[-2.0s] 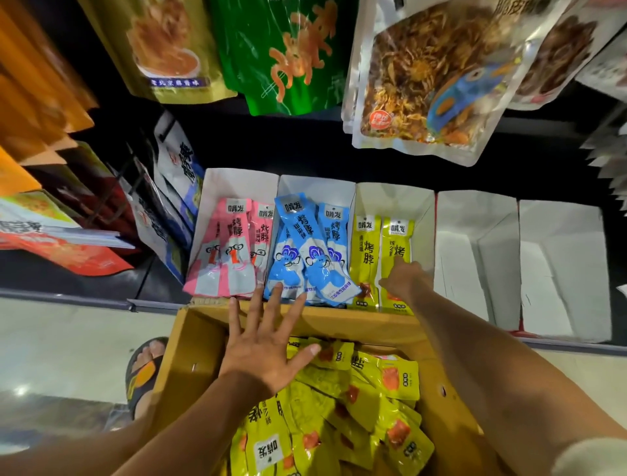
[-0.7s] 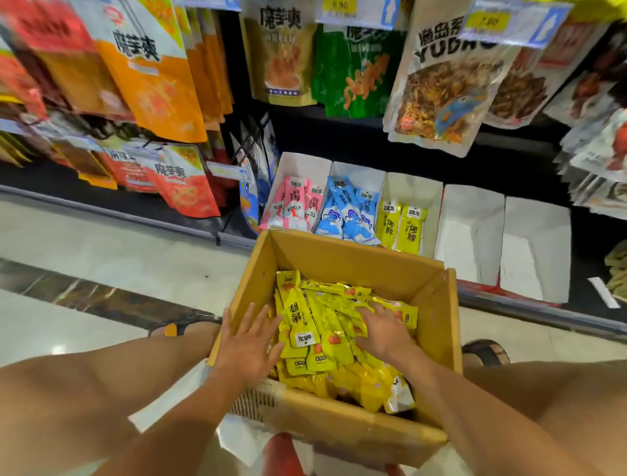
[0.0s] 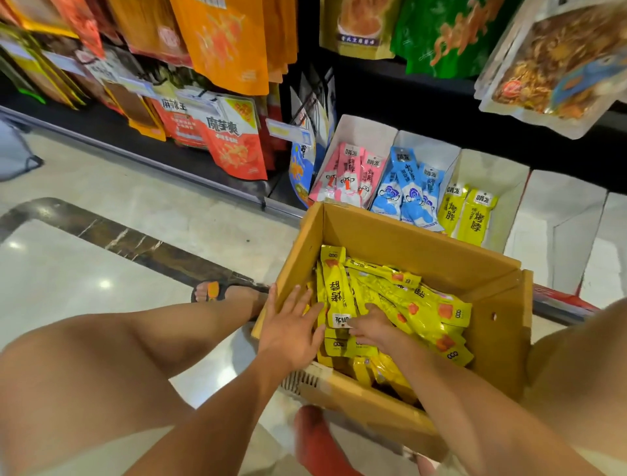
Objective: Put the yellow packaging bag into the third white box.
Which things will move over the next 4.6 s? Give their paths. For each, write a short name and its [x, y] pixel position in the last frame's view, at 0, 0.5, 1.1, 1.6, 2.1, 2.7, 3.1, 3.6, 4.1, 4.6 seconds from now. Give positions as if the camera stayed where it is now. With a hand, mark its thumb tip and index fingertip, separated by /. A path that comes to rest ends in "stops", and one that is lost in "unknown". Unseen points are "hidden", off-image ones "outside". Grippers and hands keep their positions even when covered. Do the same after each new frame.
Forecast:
yellow snack packet: [336, 288] [344, 286] [438, 283] [417, 322] [355, 285] [344, 285] [340, 279] [358, 228] [413, 173] [417, 179]
yellow snack packet: [382, 273] [382, 273] [382, 273] [382, 273] [382, 273] [382, 273] [391, 265] [441, 257] [518, 179] [490, 166]
left hand: [325, 321]/[322, 298] [322, 322]/[319, 302] [384, 292]/[370, 261] [418, 316]/[426, 310] [356, 284]/[361, 276] [344, 280]/[349, 276] [340, 271]/[344, 266] [369, 215]/[370, 208] [441, 143]/[409, 125] [453, 172]/[446, 159]
right hand: [347, 326]/[363, 309] [364, 303]/[363, 307] [462, 237]/[461, 248] [450, 245]/[439, 252] [440, 293]/[438, 301] [413, 295]/[414, 286] [408, 284]/[404, 279] [451, 243]/[443, 231] [532, 145]/[538, 126] [494, 141]/[497, 135]

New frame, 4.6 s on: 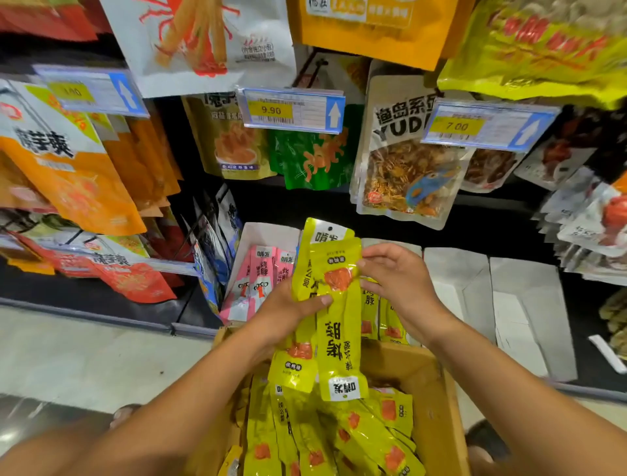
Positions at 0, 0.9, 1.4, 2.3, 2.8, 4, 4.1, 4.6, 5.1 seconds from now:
yellow snack packet: [303, 304] [273, 284] [288, 284] [296, 303] [302, 296] [286, 289] [287, 289] [288, 289] [306, 293]
yellow snack packet: [339, 317] [343, 282] [352, 330] [330, 293] [371, 285] [368, 294] stops
left hand: [332, 296]/[326, 279] [279, 273]/[282, 259] [292, 279]/[297, 265] [319, 294]/[316, 280] [305, 279]/[309, 273] [286, 280]/[295, 277] [287, 280]/[295, 275] [287, 281]/[295, 277] [303, 282]/[307, 282]
right hand: [359, 261]/[361, 255] [348, 308]/[349, 293] [350, 284]/[348, 289] [336, 283]/[343, 279] [385, 286]/[386, 287] [362, 311]/[376, 285] [360, 313]/[372, 286] [358, 311]/[370, 286] [364, 290]/[366, 261]

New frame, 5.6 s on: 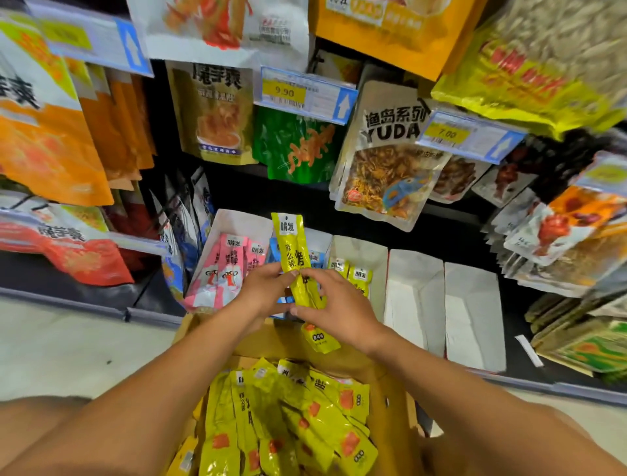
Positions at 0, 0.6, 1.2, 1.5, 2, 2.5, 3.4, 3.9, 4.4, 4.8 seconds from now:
yellow snack packet: [302, 282] [333, 276] [360, 290] stops
yellow snack packet: [271, 427] [271, 427] [271, 427] [271, 427] [271, 427] [271, 427] [271, 427] [271, 427] [267, 421] [259, 422]
left hand: [295, 271]/[302, 271] [292, 290]/[291, 272] [288, 346]/[287, 313] [287, 348]/[288, 314] [287, 346]/[288, 314] [285, 346]/[285, 317] [213, 463]/[215, 413] outside/[182, 445] outside/[180, 446] outside/[183, 451]
right hand: [292, 308]/[302, 265] [324, 286]/[330, 264] [350, 296]/[360, 282] [353, 305]/[359, 292] [344, 307]/[356, 291] [346, 308]/[359, 293] [293, 432]/[294, 387] [278, 471]/[272, 451] [280, 451]/[276, 447] [287, 414]/[285, 421]

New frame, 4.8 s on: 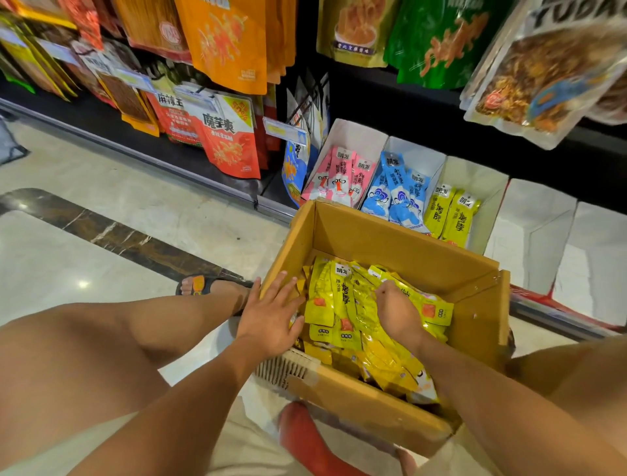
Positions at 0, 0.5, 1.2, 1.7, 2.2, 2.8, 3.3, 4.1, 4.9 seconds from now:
yellow snack packet: [360, 294] [377, 284] [341, 283] [289, 254] [285, 251] [286, 252] [331, 207] [388, 195] [381, 201]
yellow snack packet: [342, 306] [342, 306] [342, 306] [342, 306] [345, 302] [355, 295] [393, 234] [412, 216] [426, 188]
left hand: [303, 315]/[303, 295] [336, 294]/[328, 272] [351, 293]/[336, 287] [294, 254]/[296, 252] [290, 250]/[292, 246] [293, 249]/[295, 247] [344, 199]/[342, 198] [414, 203]/[409, 192] [406, 168]/[399, 180]
right hand: [384, 294]/[381, 299] [415, 251]/[412, 252] [396, 243]/[384, 248] [358, 337]/[360, 328] [352, 336]/[356, 318] [357, 293]/[355, 293] [424, 187]/[421, 187] [431, 197]/[430, 214] [445, 196]/[442, 182]

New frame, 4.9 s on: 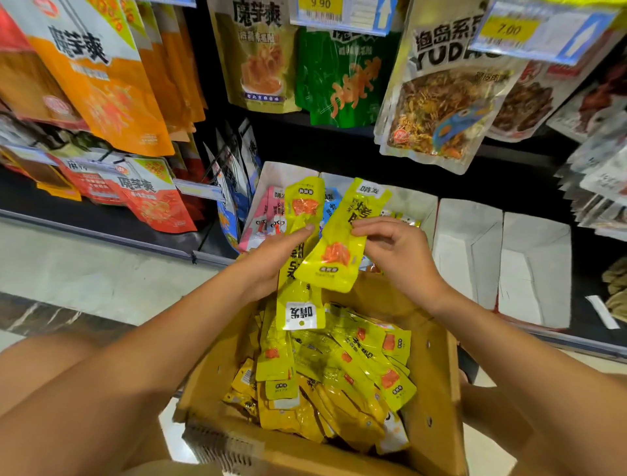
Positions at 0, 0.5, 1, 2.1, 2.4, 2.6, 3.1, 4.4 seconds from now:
yellow snack packet: [301, 255] [301, 245] [308, 241] [341, 255] [322, 277] [325, 278] [292, 245] [324, 211]
yellow snack packet: [343, 236] [334, 233] [353, 229] [381, 216] [361, 209] [366, 210] [375, 212] [412, 161]
left hand: [316, 221]/[318, 228] [330, 241]/[320, 230] [315, 227]/[319, 226] [311, 233]/[305, 241] [319, 291]/[324, 252] [317, 287]/[320, 263] [306, 231]/[295, 225] [347, 198]/[340, 187]
right hand: [360, 243]/[352, 232] [365, 243]/[349, 219] [339, 246]/[339, 240] [356, 258]/[360, 242] [358, 269]/[356, 244] [359, 266]/[358, 243] [348, 228]/[359, 228] [369, 233]/[374, 237]

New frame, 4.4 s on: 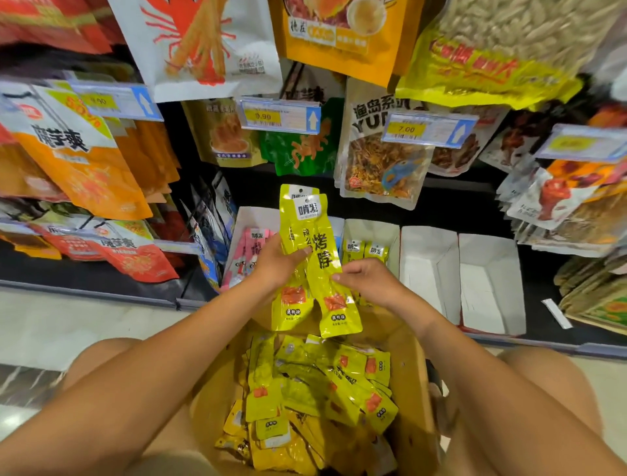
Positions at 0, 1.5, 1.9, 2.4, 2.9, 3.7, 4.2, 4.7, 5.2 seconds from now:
yellow snack packet: [292, 260] [285, 244] [291, 246] [303, 250] [319, 257] [375, 267] stops
yellow snack packet: [324, 263] [344, 258] stops
left hand: [310, 247]/[304, 237] [285, 242]/[289, 233] [295, 238]/[286, 230] [308, 249]/[311, 241] [322, 254]/[325, 247] [307, 310]/[305, 283] [307, 313]/[306, 287] [304, 314]/[304, 286] [289, 353]/[290, 320]
right hand: [333, 276]/[337, 279] [356, 286]/[362, 285] [353, 282]/[365, 267] [297, 268]/[313, 235] [311, 276]/[328, 245] [362, 276]/[381, 261] [365, 286]/[377, 273] [359, 287]/[371, 265] [348, 341]/[350, 300]

